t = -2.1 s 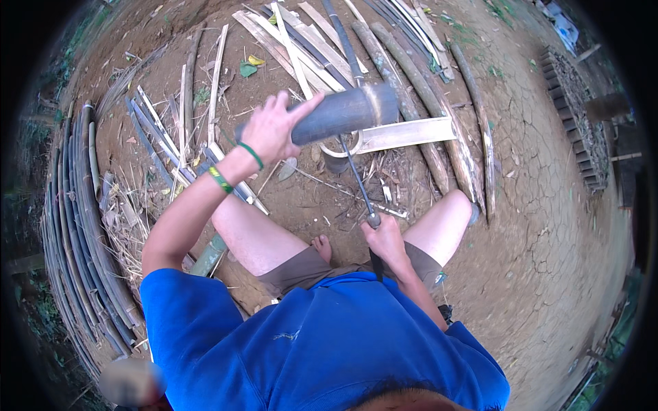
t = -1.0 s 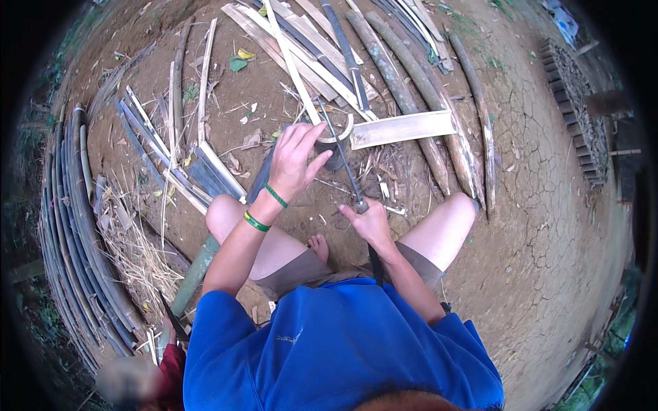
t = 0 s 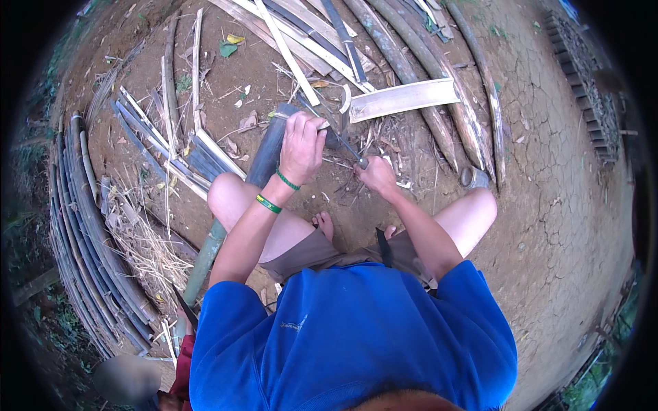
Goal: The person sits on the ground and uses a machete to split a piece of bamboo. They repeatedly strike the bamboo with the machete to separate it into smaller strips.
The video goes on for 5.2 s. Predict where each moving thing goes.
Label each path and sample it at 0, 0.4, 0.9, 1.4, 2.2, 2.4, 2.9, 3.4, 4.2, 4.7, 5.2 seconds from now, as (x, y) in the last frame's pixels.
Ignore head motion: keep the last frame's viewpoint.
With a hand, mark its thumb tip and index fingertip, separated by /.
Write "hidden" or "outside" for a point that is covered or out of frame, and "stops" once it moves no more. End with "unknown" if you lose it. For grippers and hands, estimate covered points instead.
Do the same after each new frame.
machete: (337, 137) (342, 138) (348, 127) (364, 136) (348, 150) (347, 150) (342, 149) (342, 149) (349, 143) (356, 138) (361, 133)
left hand: (323, 133)/(322, 121) (320, 139)/(319, 120) (341, 136)/(335, 115) (315, 138)/(311, 127) (321, 139)/(321, 126) (320, 138)/(322, 126) (319, 139)/(321, 127) (317, 138)/(320, 126) (391, 66)/(399, 23) (404, 68)/(422, 26) (388, 56)/(404, 25)
right hand: (356, 169)/(366, 169) (351, 164)/(360, 170) (351, 166)/(358, 174) (364, 185)/(372, 205) (357, 200)/(372, 219) (355, 201)/(371, 214) (355, 201)/(371, 216) (355, 199)/(369, 216) (360, 195)/(374, 210) (359, 184)/(372, 201) (368, 183)/(379, 197)

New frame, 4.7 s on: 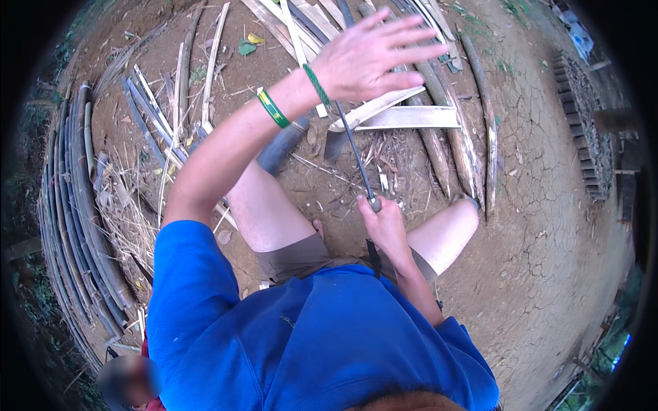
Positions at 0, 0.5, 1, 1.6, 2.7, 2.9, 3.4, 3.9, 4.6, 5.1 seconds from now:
machete: (355, 151) (360, 147) (353, 147) (352, 145) (350, 151) (350, 149) (332, 154) (338, 151) (333, 149) (335, 165)
thick dark bamboo tube: (281, 147) (281, 147) (281, 147) (280, 141) (264, 24) (292, 75) (282, 150) stops
split bamboo piece with dark skin: (336, 141) (336, 141) (336, 141) (336, 141) (336, 141) (336, 141) (336, 141) (322, 136) (318, 139) (306, 125)
left hand: (410, 90)/(432, 53) (397, 78)/(415, 51) (248, 60)/(233, 41) (262, 180)/(245, 165) (240, 122)/(205, 51) (248, 132)/(245, 76) (244, 147)/(226, 130) (314, 133)/(319, 121) (310, 135)/(311, 124) (281, 102)/(279, 96)
right hand: (354, 196)/(364, 213) (363, 195)/(371, 210) (356, 197)/(364, 214) (356, 197)/(365, 214) (352, 196)/(361, 212) (355, 191)/(365, 208) (337, 197)/(351, 205) (343, 199)/(353, 206) (347, 189)/(356, 193) (354, 197)/(358, 197)

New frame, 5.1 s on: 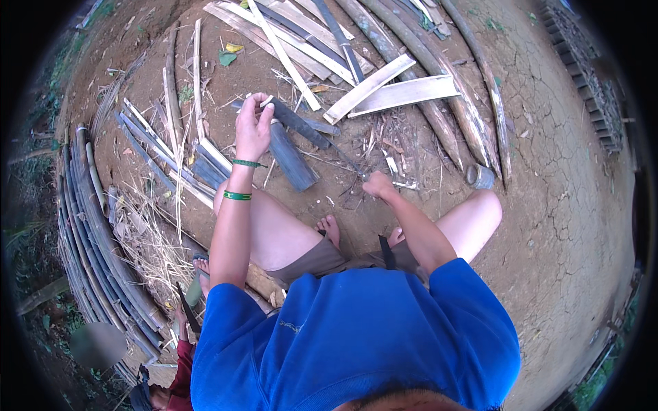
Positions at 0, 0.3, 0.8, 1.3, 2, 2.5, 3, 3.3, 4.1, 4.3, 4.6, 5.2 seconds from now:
machete: (342, 156) (361, 141) (406, 108) (391, 102) (370, 101) (401, 82) (468, 111) (443, 92) (354, 58) (343, 58) (338, 105) (325, 134)
split bamboo piece with dark skin: (296, 122) (283, 115) (290, 118) (287, 117) (218, 129) (234, 165) (234, 165) (234, 165) hidden hidden hidden hidden
curved bamboo slat: (369, 87) (369, 87) (369, 87) (369, 87) (369, 87) (369, 87) (370, 86) (368, 73) (332, 130) (318, 128) (312, 127) (308, 129)
narrow bamboo strip: (319, 126) (319, 126) (271, 108) (282, 106) (216, 120) hidden hidden hidden hidden hidden hidden hidden
left hand: (271, 104)/(268, 97) (238, 83)/(239, 86) (312, 123)/(292, 140) (314, 120)/(297, 130) (236, 154)/(217, 155) (294, 134)/(277, 111) (382, 81)/(381, 76) (357, 76)/(364, 67) (321, 133)/(313, 120) (321, 131)/(315, 118) (315, 128)/(310, 117) (311, 129)/(307, 118)
right hand: (366, 186)/(372, 185) (382, 177)/(392, 180) (407, 149)/(418, 161) (394, 145)/(407, 158) (382, 139)/(396, 149) (396, 119)/(406, 134) (437, 141)/(439, 157) (420, 128)/(424, 145) (335, 100)/(335, 106) (328, 99)/(331, 108) (346, 153)/(355, 171) (344, 178)/(352, 199)

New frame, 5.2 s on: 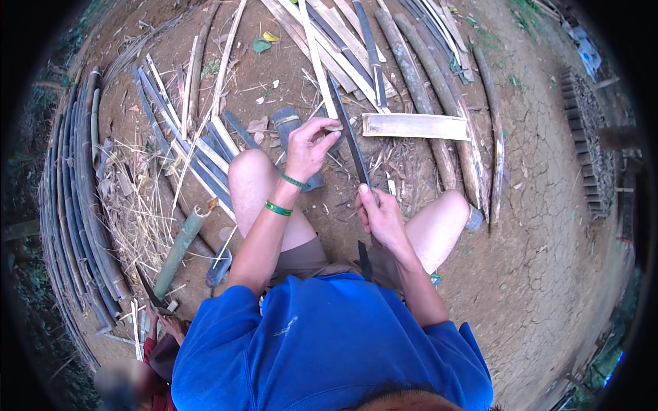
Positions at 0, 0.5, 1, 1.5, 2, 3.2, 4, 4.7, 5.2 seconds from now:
machete: (351, 142) (346, 140) (344, 144) (339, 138) (337, 134) (354, 137) (338, 144) (343, 146) (341, 161)
thick dark bamboo tube: (289, 140) (289, 140) (289, 140) (296, 148) (288, 132) (328, 43) (283, 108) stops
curved bamboo slat: (335, 134) (334, 133) (332, 132) (333, 134) (333, 134) (333, 134) (326, 129) (328, 134) (340, 149)
left hand: (337, 134)/(336, 123) (333, 135)/(332, 123) (330, 134)/(328, 123) (315, 160)/(279, 158) (304, 151)/(283, 152) (258, 108)/(276, 38) (319, 125)/(320, 111) (321, 131)/(323, 119) (235, 91)/(233, 84)
right hand: (359, 186)/(360, 209) (358, 187)/(358, 212) (355, 186)/(359, 206) (354, 186)/(360, 202) (354, 184)/(361, 198) (364, 179)/(370, 198) (341, 186)/(353, 187) (355, 185)/(368, 192) (351, 175)/(367, 190)

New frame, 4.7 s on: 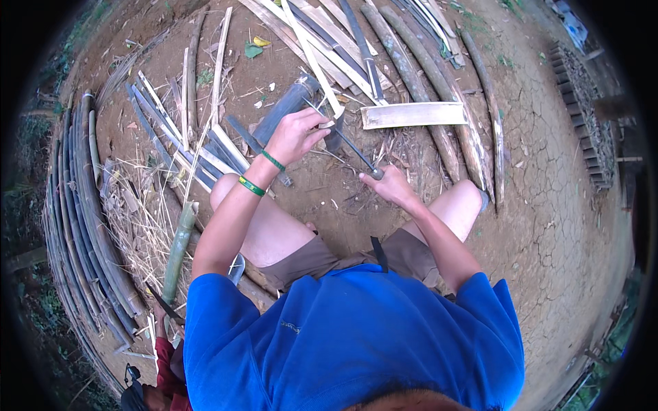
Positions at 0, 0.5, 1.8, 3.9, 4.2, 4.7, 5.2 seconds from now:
machete: (347, 142) (345, 157) (351, 156) (357, 166) (416, 120) (455, 99) (503, 126)
curved bamboo slat: (331, 132) (343, 146) (314, 138) (310, 115) (304, 98) (214, 173) hidden
left hand: (325, 129)/(325, 117) (235, 98)/(233, 92) (315, 132)/(306, 131) (312, 77)/(295, 79) (291, 62)/(280, 61) (204, 141)/(190, 151) (361, 107)/(358, 82)
right hand: (362, 179)/(375, 184) (356, 169)/(373, 182) (362, 175)/(376, 177) (367, 203)/(374, 208) (416, 167)/(424, 178) (446, 131)/(453, 144) (483, 145)/(480, 157)

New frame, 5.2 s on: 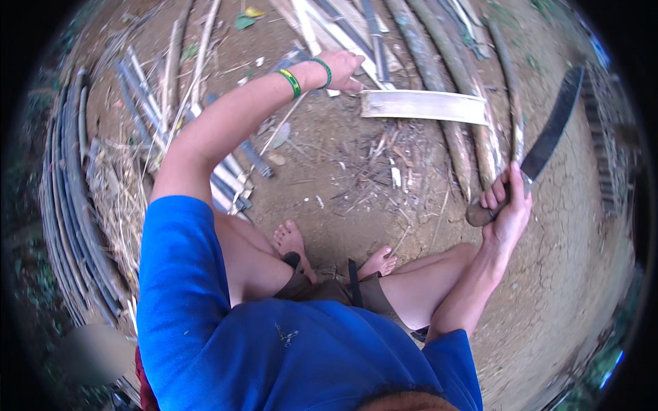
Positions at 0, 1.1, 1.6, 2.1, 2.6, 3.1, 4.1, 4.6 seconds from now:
machete: (545, 144) (445, 39) (401, 54) (357, 126) (350, 119) (347, 121) (349, 121) (350, 126)
thick dark bamboo tube: (264, 91) (264, 91) (264, 91) (264, 91) (264, 91) (264, 91) (275, 83) (265, 74)
wide half-round bamboo section: (424, 106) (369, 108) (346, 115) (350, 122) (349, 121) (351, 119) (350, 125) (350, 125)
left hand: (359, 88)/(358, 57) (385, 136)/(343, 105) (329, 109)/(320, 109) (333, 118)/(321, 117) (329, 128)/(323, 106) (327, 120)/(332, 101) (272, 105)/(249, 89) (254, 108)/(234, 91)
right hand: (514, 162)/(508, 178) (398, 101)/(414, 107) (369, 146)/(384, 161) (345, 199)/(354, 218) (362, 187)/(357, 216) (359, 189)/(357, 216) (358, 195)/(354, 214) (360, 200)/(359, 217)

